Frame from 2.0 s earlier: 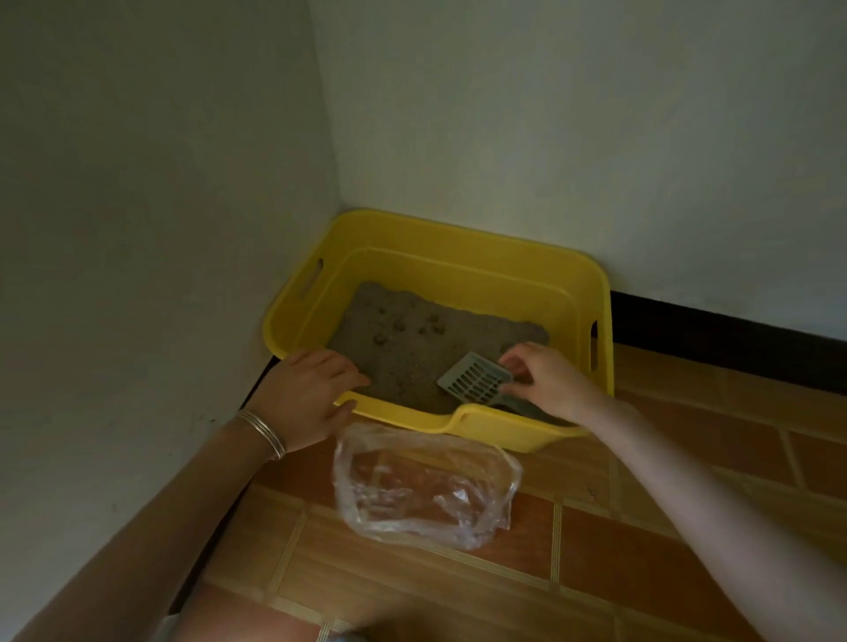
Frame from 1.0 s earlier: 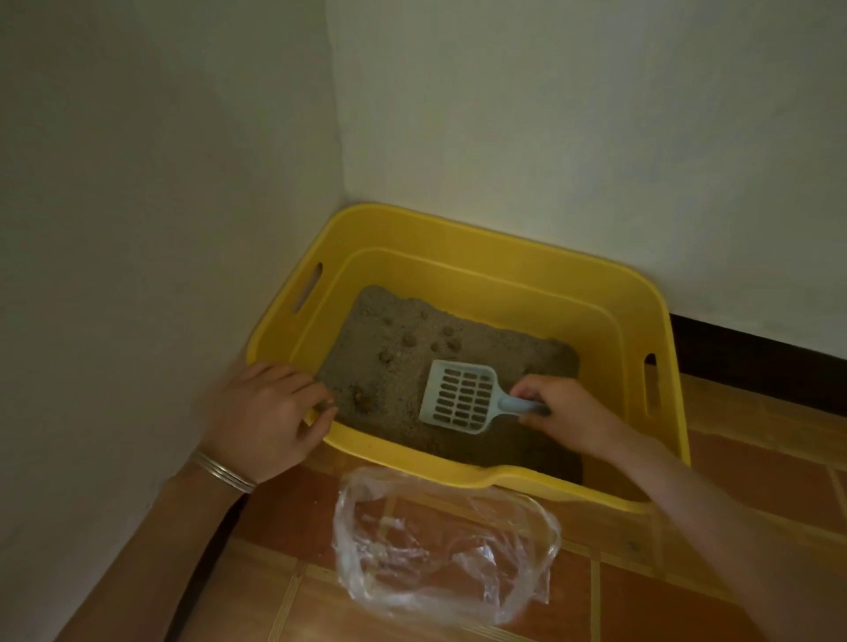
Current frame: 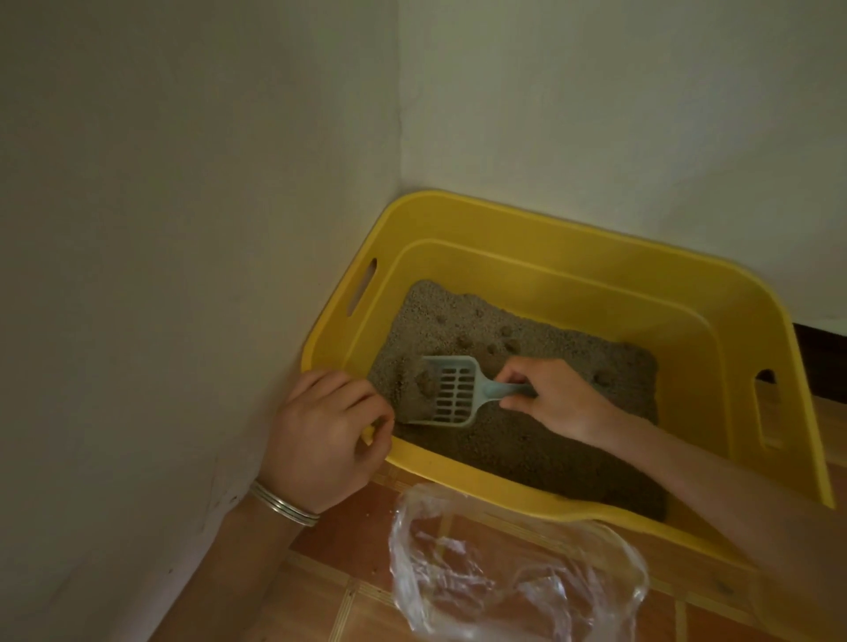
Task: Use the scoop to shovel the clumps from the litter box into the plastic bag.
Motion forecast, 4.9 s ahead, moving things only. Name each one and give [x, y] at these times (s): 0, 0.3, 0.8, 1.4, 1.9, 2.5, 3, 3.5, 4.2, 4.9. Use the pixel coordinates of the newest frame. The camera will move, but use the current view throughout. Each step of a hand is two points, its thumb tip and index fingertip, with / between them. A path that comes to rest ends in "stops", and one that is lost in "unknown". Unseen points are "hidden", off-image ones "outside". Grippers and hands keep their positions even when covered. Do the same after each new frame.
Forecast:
light blue slotted litter scoop: [468, 390] [536, 377] [580, 373] [553, 351] [517, 335] [506, 317] [526, 373] [494, 358] [463, 323] [469, 320]
right hand: [499, 402]/[495, 392] [574, 390]/[570, 382] [615, 381]/[615, 376] [583, 358]/[580, 347] [545, 345]/[544, 330] [538, 338]/[537, 322] [564, 378]/[558, 362] [525, 362]/[518, 349] [488, 331]/[487, 320] [503, 336]/[502, 318]

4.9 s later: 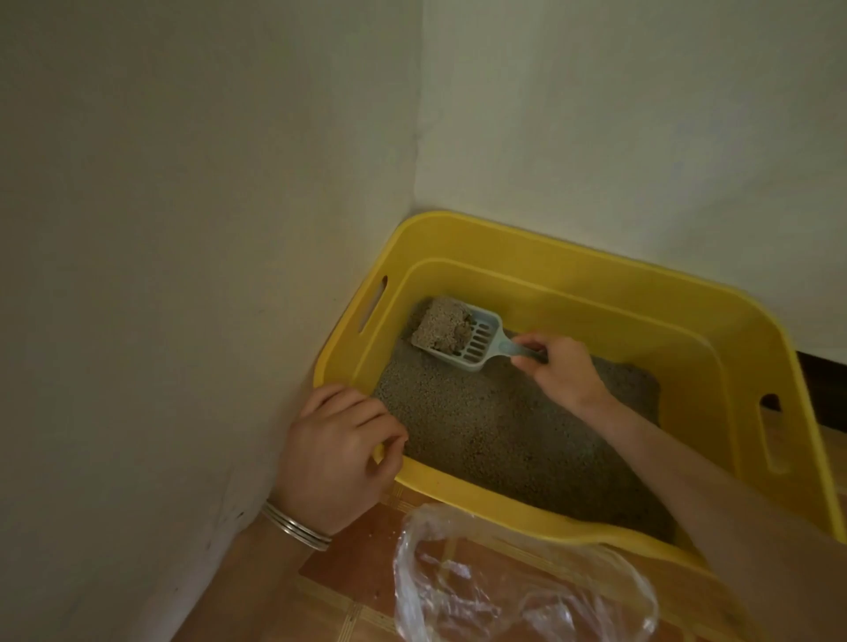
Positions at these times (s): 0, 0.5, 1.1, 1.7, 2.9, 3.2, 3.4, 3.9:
light blue slotted litter scoop: [479, 339] [498, 348] [490, 365] [504, 380] [568, 620] [548, 605] [534, 602] [536, 600]
left hand: [400, 437]/[402, 447] [402, 438]/[403, 449] [404, 438]/[403, 448] [407, 436]/[403, 447] [426, 612]/[447, 549] [423, 617]/[443, 554] [416, 630]/[442, 565] [418, 622]/[436, 568]
right hand: [513, 356]/[512, 338] [533, 366]/[526, 348] [529, 387]/[522, 372] [548, 402]/[539, 387] outside/[602, 610] [597, 635]/[578, 590] outside/[573, 608] outside/[584, 602]

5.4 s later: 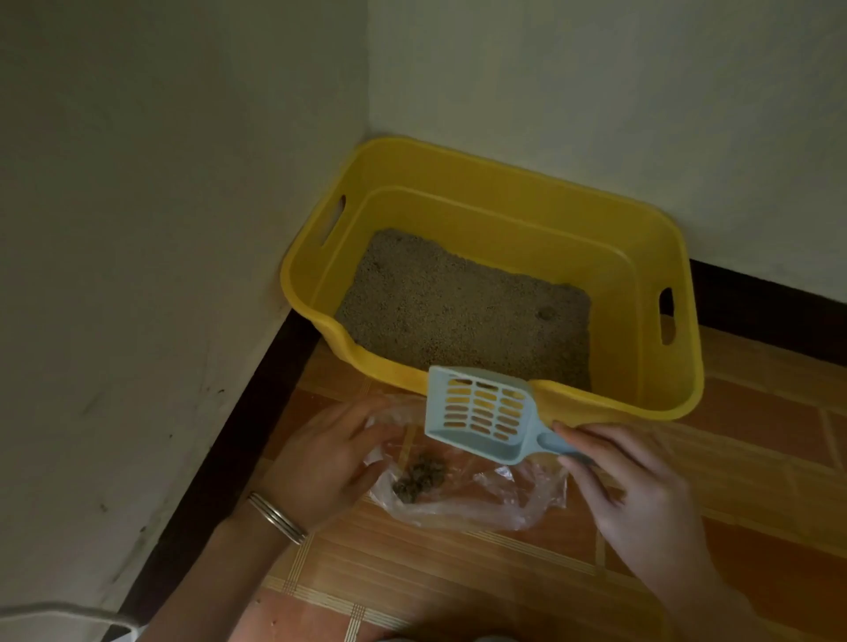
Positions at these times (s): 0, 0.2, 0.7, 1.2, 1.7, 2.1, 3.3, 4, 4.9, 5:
light blue slotted litter scoop: [511, 424] [560, 381] [603, 316] [590, 313] [531, 298] [473, 282] [443, 259] [471, 273] [498, 430] [490, 445]
left hand: [384, 467]/[403, 426] [406, 424]/[426, 393] [409, 330]/[407, 312] [405, 324]/[399, 305] [381, 312]/[377, 297] [375, 310]/[375, 304] [371, 309]/[375, 312] [370, 308]/[372, 312] [360, 381]/[375, 367] [360, 410]/[376, 389]
right hand: [568, 458]/[558, 424] [615, 429]/[610, 386] [644, 321]/[642, 324] [631, 309]/[634, 320] [560, 300]/[554, 290] [495, 282]/[488, 271] [475, 270]/[470, 256] [508, 281]/[504, 264] [550, 451]/[536, 421] [542, 468]/[527, 439]

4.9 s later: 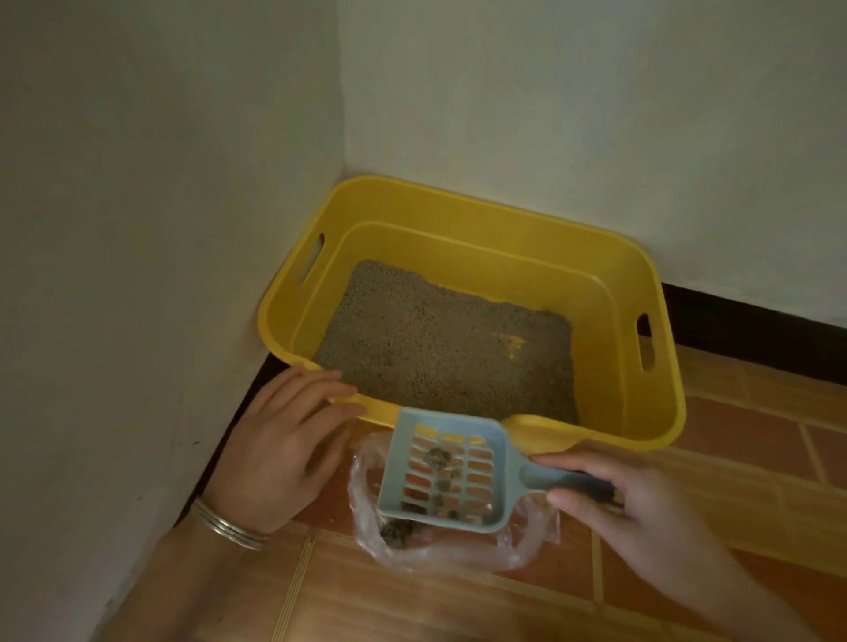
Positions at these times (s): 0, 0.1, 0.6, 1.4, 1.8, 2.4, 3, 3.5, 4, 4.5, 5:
light blue slotted litter scoop: [487, 474] [481, 490] [470, 503] [456, 492] [456, 485] [495, 474] [565, 320] [557, 335] [514, 345] [455, 342] [550, 393]
left hand: [344, 427]/[359, 411] [345, 458]/[361, 434] [354, 515]/[373, 467] [353, 527]/[376, 484] [351, 530]/[371, 488] [373, 500]/[398, 465] [423, 426]/[430, 411] [422, 411]/[426, 408] [416, 408]/[414, 414] [403, 421]/[410, 413] [408, 437]/[418, 417]
right hand: [541, 493]/[525, 463] [534, 511]/[517, 482] [514, 528]/[501, 498] [519, 501]/[495, 480] [519, 495]/[493, 472] [560, 494]/[548, 464] [608, 305]/[586, 297] [576, 310]/[551, 311] [527, 323]/[508, 327] [483, 325]/[462, 320] [574, 397]/[569, 385]

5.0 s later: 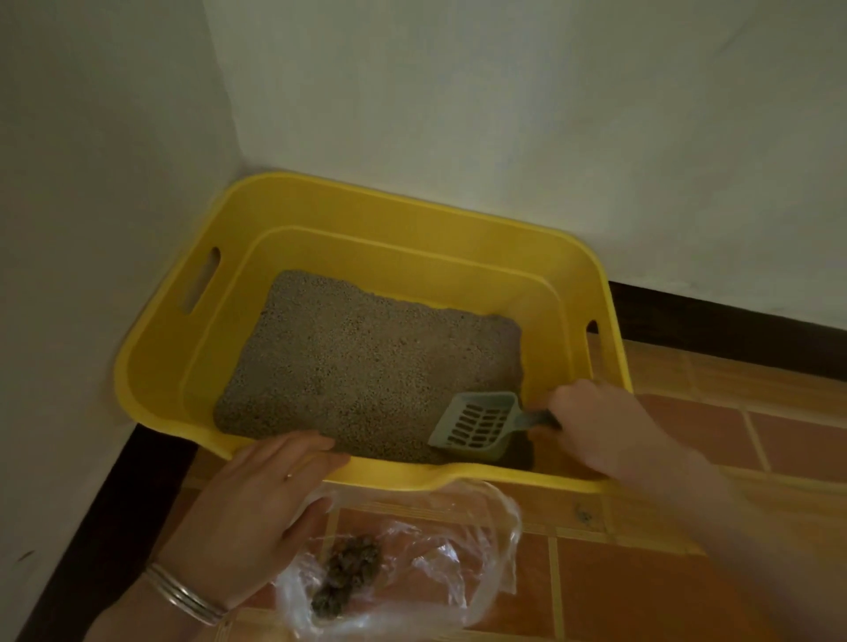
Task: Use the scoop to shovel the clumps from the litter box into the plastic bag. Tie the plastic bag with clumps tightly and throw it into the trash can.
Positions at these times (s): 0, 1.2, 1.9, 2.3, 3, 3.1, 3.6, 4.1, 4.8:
light blue slotted litter scoop: [496, 422] [503, 445] stops
clear plastic bag: [400, 560] [394, 565] [400, 568] [386, 589] [405, 614] [408, 601] [396, 611] [386, 630] [380, 619]
left hand: [330, 497]/[347, 465] [305, 550]/[296, 491] [281, 519]/[271, 523] [248, 573]/[236, 555] [237, 597]/[266, 525] [287, 605]/[309, 515] [346, 528]/[374, 545] [382, 544]/[398, 514] [376, 498]/[366, 518]
right hand: [524, 423]/[518, 405] [465, 546]/[460, 502] [511, 536]/[507, 503] [523, 554]/[519, 474] [536, 602]/[523, 489] [497, 560]/[494, 480] [445, 513]/[440, 484] [391, 550]/[410, 497] [345, 597]/[354, 568]

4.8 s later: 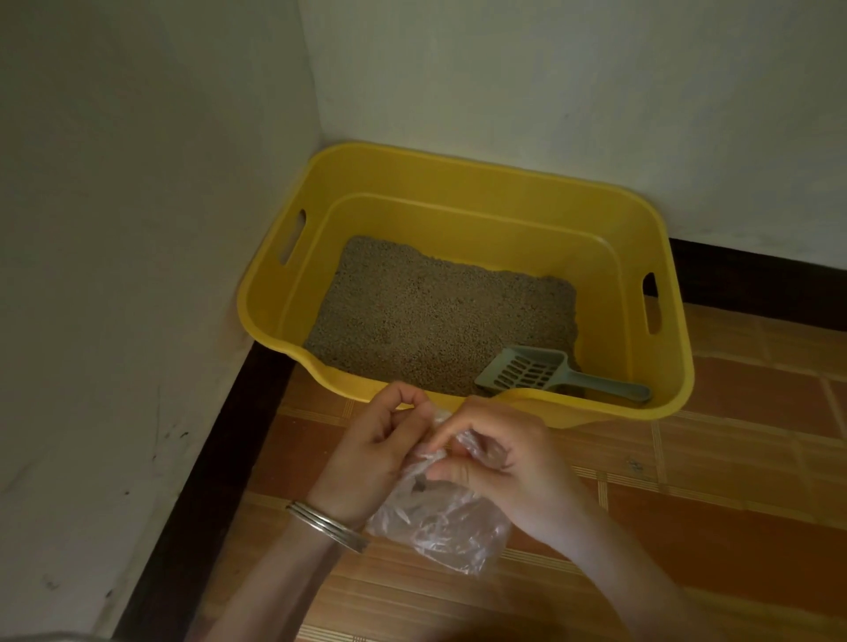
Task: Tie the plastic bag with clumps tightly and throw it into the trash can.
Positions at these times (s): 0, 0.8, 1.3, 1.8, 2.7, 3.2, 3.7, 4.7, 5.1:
clear plastic bag: [443, 510] [448, 517] [434, 505] [435, 497] [443, 474] [442, 492] [474, 501] hidden hidden
left hand: [442, 401]/[433, 419] [464, 490]/[449, 478] [419, 464]/[442, 438] [416, 446]/[403, 434] [342, 442]/[309, 449] [440, 449]/[394, 444] [414, 407]/[411, 369] [769, 3]/outside unknown
right hand: [419, 467]/[425, 450] [440, 461]/[457, 452] [436, 463]/[448, 460] [441, 452]/[454, 449] [553, 483]/[550, 477] [434, 456]/[425, 427] [462, 457]/[465, 434] unknown

